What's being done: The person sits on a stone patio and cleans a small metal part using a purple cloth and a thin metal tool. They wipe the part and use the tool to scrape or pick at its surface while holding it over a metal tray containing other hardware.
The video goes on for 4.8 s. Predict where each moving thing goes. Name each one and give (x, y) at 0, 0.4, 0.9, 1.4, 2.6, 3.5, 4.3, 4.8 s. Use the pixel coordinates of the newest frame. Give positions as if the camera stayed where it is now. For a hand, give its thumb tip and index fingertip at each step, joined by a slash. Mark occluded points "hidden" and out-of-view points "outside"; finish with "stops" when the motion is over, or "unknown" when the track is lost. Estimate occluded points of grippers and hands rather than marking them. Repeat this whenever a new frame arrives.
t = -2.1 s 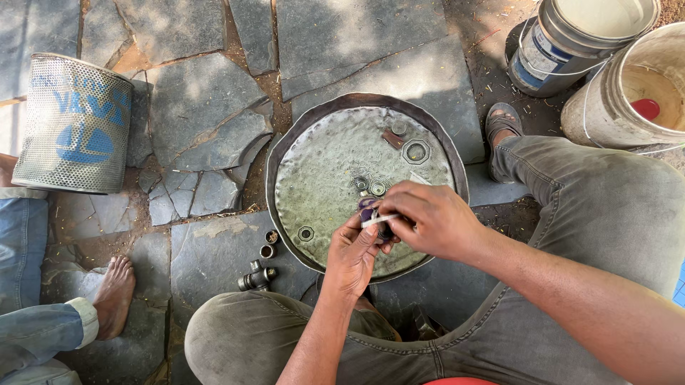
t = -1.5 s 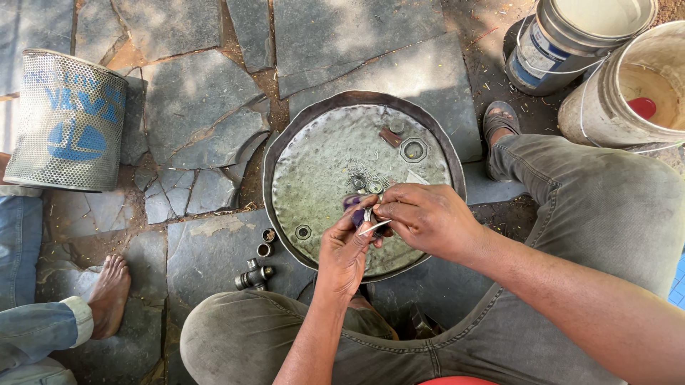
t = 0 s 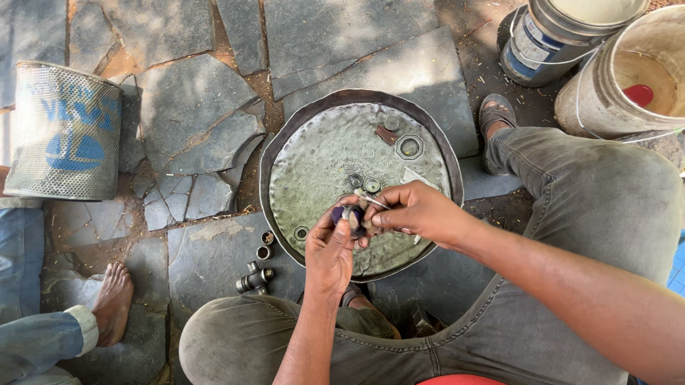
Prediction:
small round metal bearing cup: (351, 216) (336, 216) (311, 215) (337, 215) (363, 217) (367, 216) (358, 221) (355, 222)
purple and tan cloth: (354, 217) (358, 208) (345, 206) (355, 204) (362, 214) (358, 212) (351, 217) (355, 218)
thin metal pick tool: (375, 201) (387, 182) (383, 195) (406, 177) (389, 187) (388, 192) (381, 208) (368, 222)
left hand: (343, 220)/(352, 199) (318, 213)/(335, 198) (288, 214)/(308, 196) (324, 216)/(336, 196) (369, 229)/(365, 199) (377, 233)/(366, 202) (369, 236)/(355, 208) (362, 228)/(358, 204)
right hand: (377, 221)/(370, 221) (385, 201)/(378, 203) (383, 225)/(377, 219) (395, 208)/(398, 201) (384, 211)/(379, 214) (378, 218)/(377, 217) (375, 232)/(367, 224) (371, 242)/(367, 219)

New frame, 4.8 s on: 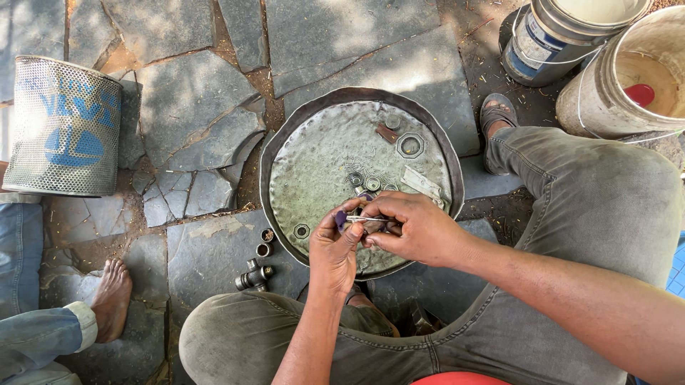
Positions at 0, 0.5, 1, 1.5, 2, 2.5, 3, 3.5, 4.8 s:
small round metal bearing cup: (354, 220) (358, 216) (356, 213) (355, 218) (350, 217) (341, 218) (344, 214) (348, 205) (356, 210)
purple and tan cloth: (354, 216) (365, 216) (360, 219) (360, 221) (364, 224) (373, 217) (369, 202) (356, 204) (360, 211)
thin metal pick tool: (367, 219) (371, 206) (373, 221) (368, 234) (382, 202) (402, 178) (417, 173) (373, 218) (375, 231)
left hand: (361, 225)/(357, 202) (359, 217)/(370, 205) (346, 218)/(362, 205) (343, 215)/(361, 210) (334, 212)/(356, 206) (321, 209)/(350, 206) (326, 208)/(353, 198) (345, 211)/(349, 193) (351, 211)/(362, 200)
right hand: (370, 240)/(366, 216) (372, 229)/(363, 215) (372, 235)/(362, 225) (379, 240)/(361, 231) (377, 221)/(364, 214) (393, 206)/(397, 204) (405, 198)/(405, 199) (375, 233)/(366, 217) (388, 232)/(376, 226)

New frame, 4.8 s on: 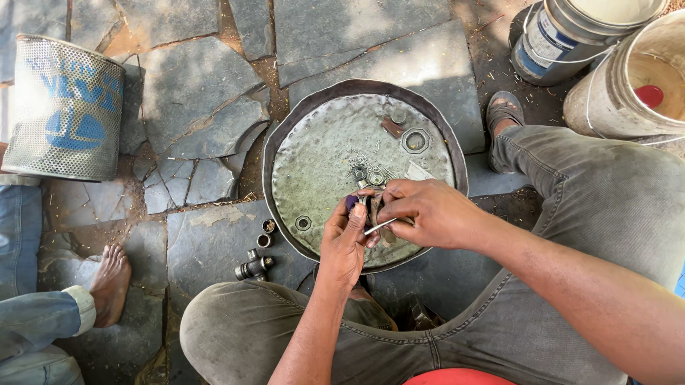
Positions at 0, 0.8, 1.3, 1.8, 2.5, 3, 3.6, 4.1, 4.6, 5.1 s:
small round metal bearing cup: (363, 204) (360, 204) (368, 203) (369, 202) (369, 207) (376, 211) (373, 211) (378, 214) (358, 205) (378, 213)
purple and tan cloth: (366, 205) (377, 202) (369, 207) (377, 205) (373, 213) (386, 237) (366, 209) (369, 204) (383, 198) (365, 208)
thin metal pick tool: (381, 226) (410, 179) (381, 206) (382, 211) (376, 216) (381, 213) (389, 214) (386, 204) (405, 162) (384, 191)
left hand: (357, 206)/(369, 195) (356, 204)/(367, 194) (365, 204)/(374, 191) (363, 205)/(373, 194) (360, 203)/(375, 199) (368, 206)/(382, 203) (377, 221)/(376, 202) (387, 229)/(364, 187) (366, 214)/(361, 191) (387, 227)/(375, 202)
right hand: (395, 227)/(382, 221) (400, 194)/(399, 189) (381, 227)/(381, 212) (394, 222)/(375, 213) (380, 222)/(375, 206) (384, 213)/(395, 202) (384, 213)/(396, 211) (387, 219)/(402, 230) (403, 181)/(401, 180) (388, 213)/(398, 201)

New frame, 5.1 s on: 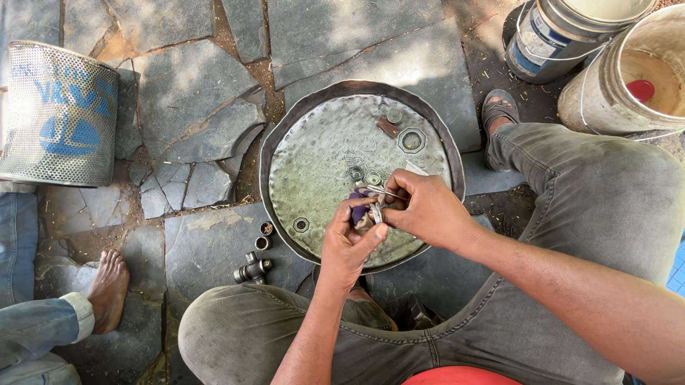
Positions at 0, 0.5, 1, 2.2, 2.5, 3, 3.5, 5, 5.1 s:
small round metal bearing cup: (376, 213) (368, 212) (357, 209) (363, 208) (359, 209) (366, 209) (367, 215) (362, 209) (369, 215)
purple and tan cloth: (363, 209) (351, 200) (359, 206) (352, 197) (370, 196) (367, 205) (365, 206) (373, 208) (374, 219)
thin metal pick tool: (382, 191) (392, 189) (373, 225) (384, 194) (380, 217) (383, 199) (383, 215) (386, 207) (378, 216)
left hand: (385, 227)/(373, 203) (379, 228)/(364, 202) (360, 218)/(358, 199) (374, 224)/(361, 192) (361, 220)/(362, 195) (367, 221)/(366, 193) (360, 211)/(368, 197) (350, 205)/(368, 203) (360, 208)/(377, 206)
right hand: (386, 213)/(396, 201) (384, 210)/(387, 211) (387, 220)/(371, 211) (387, 211)/(377, 214) (381, 231)/(369, 221) (384, 213)/(375, 217) (380, 228)/(377, 230) (390, 213)/(382, 199) (386, 219)/(378, 204)

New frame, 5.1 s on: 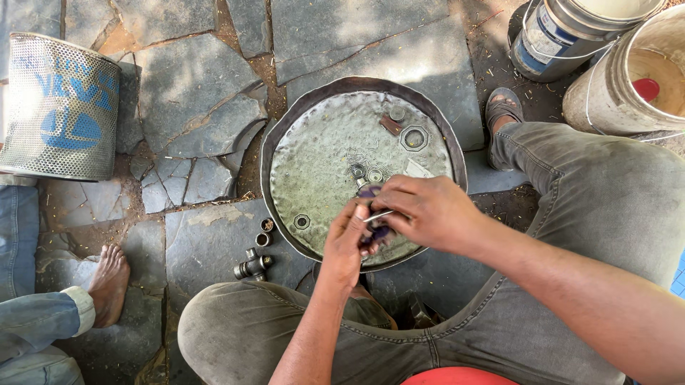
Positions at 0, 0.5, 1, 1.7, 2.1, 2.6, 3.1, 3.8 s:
purple and tan cloth: (375, 218) (380, 221) (358, 208) (376, 194) (385, 201) (380, 206) (368, 206) (379, 222)
thin metal pick tool: (379, 215) (386, 195) (386, 193) (415, 171) (416, 170) (394, 196) (392, 201) (379, 215)
left hand: (361, 207)/(377, 205) (370, 212)/(377, 202) (386, 228)/(377, 202) (376, 232)/(356, 193) (366, 228)/(359, 195) (359, 223)/(373, 198) (373, 228)/(377, 199) (370, 225)/(374, 195)
right hand: (386, 218)/(379, 203) (382, 208)/(397, 199) (385, 210)/(399, 204) (403, 188)/(408, 179) (408, 189)/(405, 177) (392, 207)/(386, 194) (387, 210)/(385, 197) (385, 218)/(380, 204)

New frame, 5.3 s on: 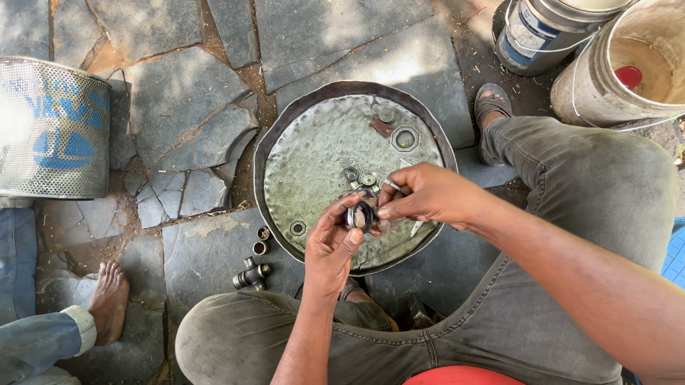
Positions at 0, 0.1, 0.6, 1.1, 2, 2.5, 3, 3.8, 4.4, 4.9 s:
small round metal bearing cup: (361, 217) (357, 217) (355, 217) (357, 218) (350, 226) (354, 228) hidden hidden hidden hidden
purple and tan cloth: (372, 209) (375, 210) (378, 211) (363, 204) (361, 214) (365, 223) (373, 233) (373, 238) (379, 239) (382, 233)
thin metal pick tool: (395, 186) (394, 181) (401, 175) (374, 229) (376, 214) (375, 206) (377, 203) (374, 208) (381, 196) (379, 183)
left hand: (360, 231)/(355, 201) (352, 229)/(352, 199) (338, 225)/(354, 193) (353, 228)/(360, 203) (330, 212)/(354, 220) (338, 215)/(362, 230) (344, 214)/(367, 229) (342, 214)/(370, 232) (356, 214)/(376, 230) (356, 210)/(380, 230)
right hand: (382, 214)/(383, 210) (393, 210)/(385, 204) (385, 201)/(382, 191) (380, 235)/(369, 223) (368, 237)/(368, 230) (366, 230)/(367, 221) (367, 225)/(372, 219) (364, 233)/(365, 219) (369, 219)/(368, 202) (373, 211)/(367, 181)

